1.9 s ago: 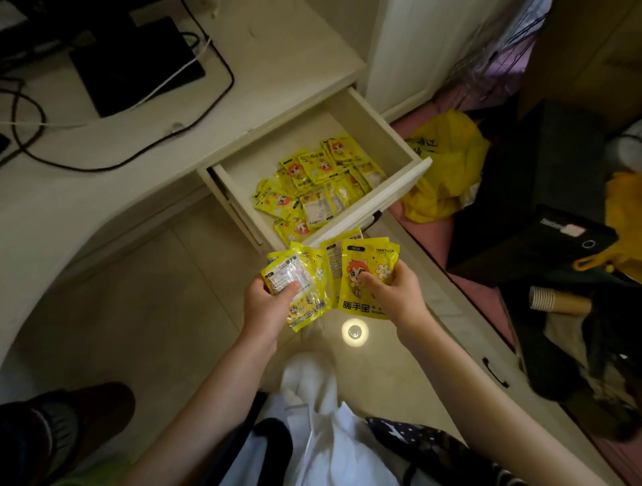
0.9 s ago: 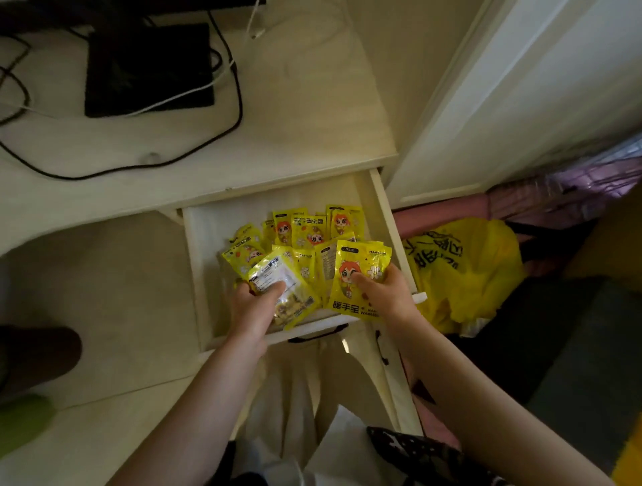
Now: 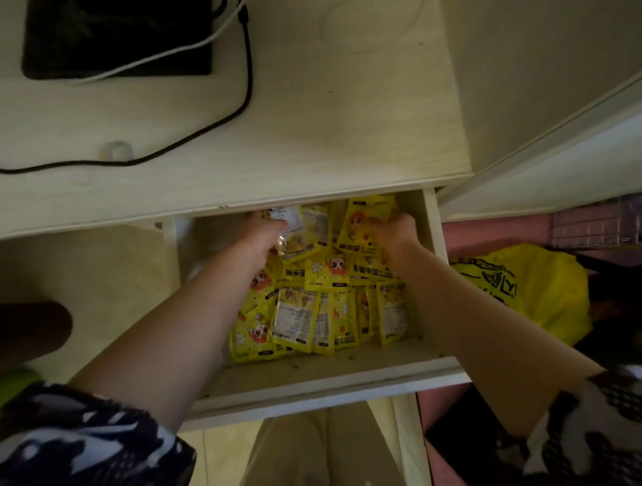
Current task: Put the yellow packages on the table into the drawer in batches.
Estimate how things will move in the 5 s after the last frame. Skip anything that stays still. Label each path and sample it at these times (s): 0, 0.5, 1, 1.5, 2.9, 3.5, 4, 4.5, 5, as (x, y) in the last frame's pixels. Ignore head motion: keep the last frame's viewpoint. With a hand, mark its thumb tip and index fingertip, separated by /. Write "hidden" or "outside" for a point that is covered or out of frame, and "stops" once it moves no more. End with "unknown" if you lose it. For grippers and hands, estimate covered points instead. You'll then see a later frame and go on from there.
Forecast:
left hand: (289, 223)/(275, 213) (258, 263)/(251, 250) (241, 371)/(239, 354) outside outside outside outside outside outside
right hand: (363, 216)/(372, 221) (386, 256)/(383, 262) (349, 341)/(340, 322) outside/(171, 462) outside outside outside outside outside

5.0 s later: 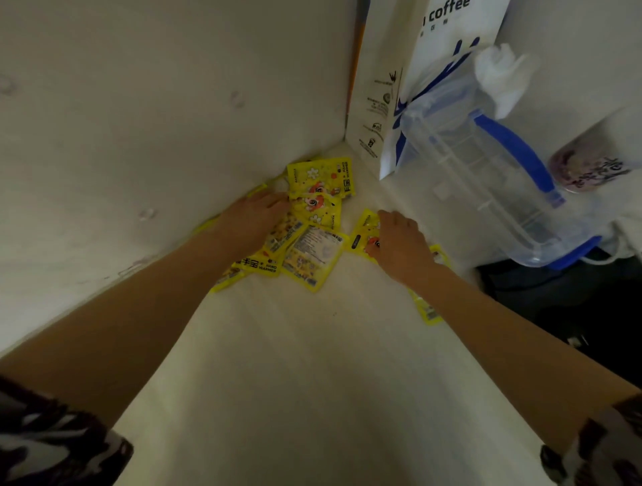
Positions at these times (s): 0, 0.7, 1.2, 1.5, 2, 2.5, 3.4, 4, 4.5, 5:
bunch of yellow packets, white label on top: (263, 246) (264, 259) (264, 253) (270, 265) (261, 302) (235, 297) (234, 243) (246, 288) (282, 378) outside
bunch of yellow packets, cartoon on top: (377, 240) (396, 277) (424, 287) (421, 288) (407, 315) (361, 315) (317, 252) (332, 269) (368, 359) outside
bunch of yellow packets, white label on top: (229, 233) (229, 233) (229, 233) (229, 233) (229, 233) (229, 233) (247, 240) (265, 255) (247, 270) (247, 270)
left hand: (261, 222)/(285, 203) (263, 282)/(257, 253) (269, 260)/(254, 257) (268, 276)/(256, 250) (272, 317)/(247, 290) (237, 304)/(193, 265) (232, 243)/(212, 229) (240, 291)/(230, 282) (285, 385)/(275, 367) outside
right hand: (370, 242)/(383, 218) (376, 276)/(391, 268) (430, 291)/(449, 279) (436, 296)/(443, 280) (419, 326)/(425, 293) (367, 314)/(380, 297) (322, 245)/(334, 238) (336, 266)/(344, 250) (382, 370)/(380, 340) outside

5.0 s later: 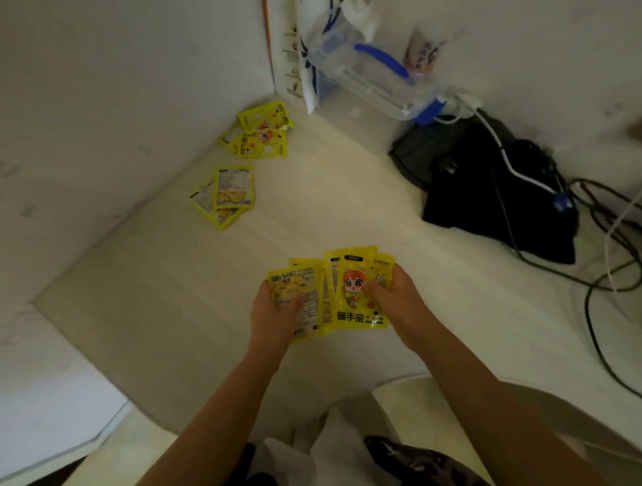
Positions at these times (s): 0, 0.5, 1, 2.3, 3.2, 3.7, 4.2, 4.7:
bunch of yellow packets, white label on top: (300, 298) (346, 365) outside outside outside outside outside outside
bunch of yellow packets, cartoon on top: (358, 288) (416, 391) outside outside outside outside outside outside
left hand: (303, 295)/(294, 286) (352, 366)/(346, 349) outside/(464, 471) outside outside outside outside outside
right hand: (364, 282)/(364, 265) (423, 396)/(429, 378) outside outside outside outside outside outside

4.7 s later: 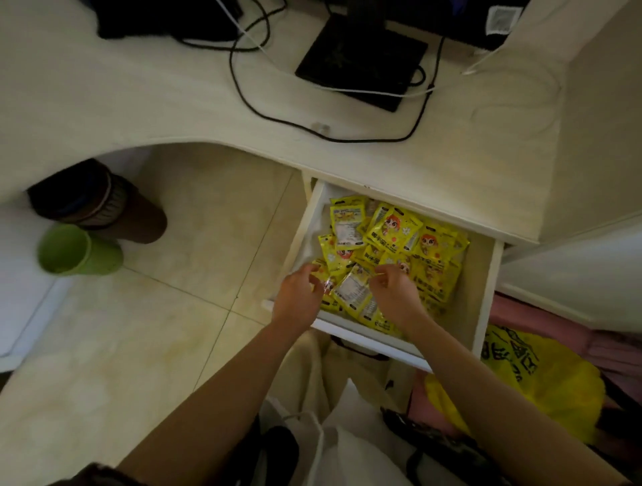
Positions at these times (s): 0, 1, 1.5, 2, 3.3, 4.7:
left hand: (318, 280)/(318, 266) (19, 334)/(23, 323) outside outside outside outside
right hand: (377, 275)/(374, 265) (99, 288)/(107, 279) outside/(3, 206) outside outside outside

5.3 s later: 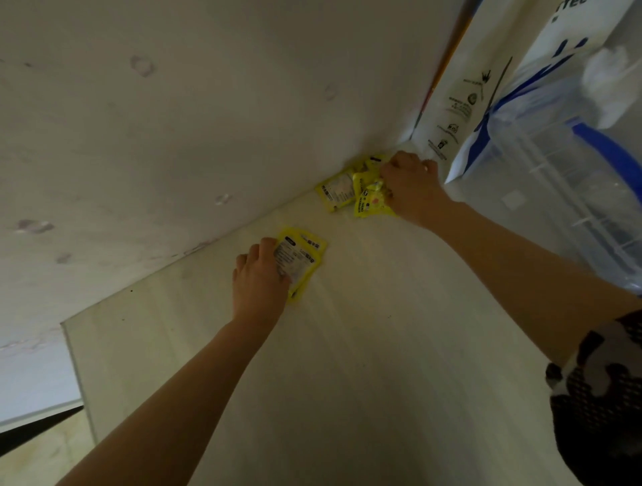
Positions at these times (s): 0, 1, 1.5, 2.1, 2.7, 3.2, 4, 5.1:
bunch of yellow packets, white label on top: (297, 261) (352, 180) (355, 200) (331, 245) (332, 369) outside outside outside
bunch of yellow packets, cartoon on top: (365, 187) (410, 180) (403, 184) (416, 245) (442, 383) outside outside outside
left hand: (283, 274)/(274, 245) (345, 189)/(337, 175) (339, 203)/(331, 190) (332, 249)/(322, 239) (331, 375)/(326, 359) outside outside outside
right hand: (394, 190)/(388, 172) (408, 174)/(418, 172) (399, 176)/(416, 177) (425, 245)/(431, 239) (450, 389)/(454, 370) outside outside outside

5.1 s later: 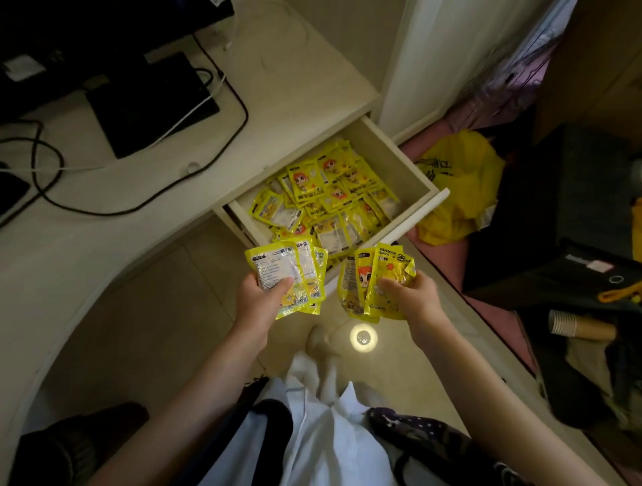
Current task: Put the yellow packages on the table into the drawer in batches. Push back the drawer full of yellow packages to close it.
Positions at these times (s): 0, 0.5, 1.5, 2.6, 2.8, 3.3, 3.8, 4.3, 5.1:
white drawer with black handle: (331, 200) (331, 200) (331, 200) (331, 200) (331, 200) (338, 204) (322, 190) (312, 181) (301, 170)
bunch of yellow packets, white label on top: (288, 276) (312, 216) (293, 217) (320, 216) (320, 216) (320, 216) (320, 216) hidden hidden
bunch of yellow packets, cartoon on top: (376, 282) (385, 203) (339, 186) (356, 186) (356, 186) (356, 186) (356, 186) hidden hidden
left hand: (291, 278)/(279, 273) (316, 219)/(303, 214) (292, 215)/(289, 224) (359, 263)/(359, 264) (361, 277)/(364, 279) (341, 272)/(342, 274) (319, 243)/(318, 244) (290, 214)/(290, 217) (273, 182)/(271, 181)
right hand: (380, 281)/(387, 271) (387, 198)/(393, 194) (343, 185)/(343, 182) (423, 208)/(416, 213) (434, 219)/(429, 224) (423, 212)/(416, 213) (395, 190)/(393, 192) (367, 159)/(369, 162) (345, 141)/(344, 135)

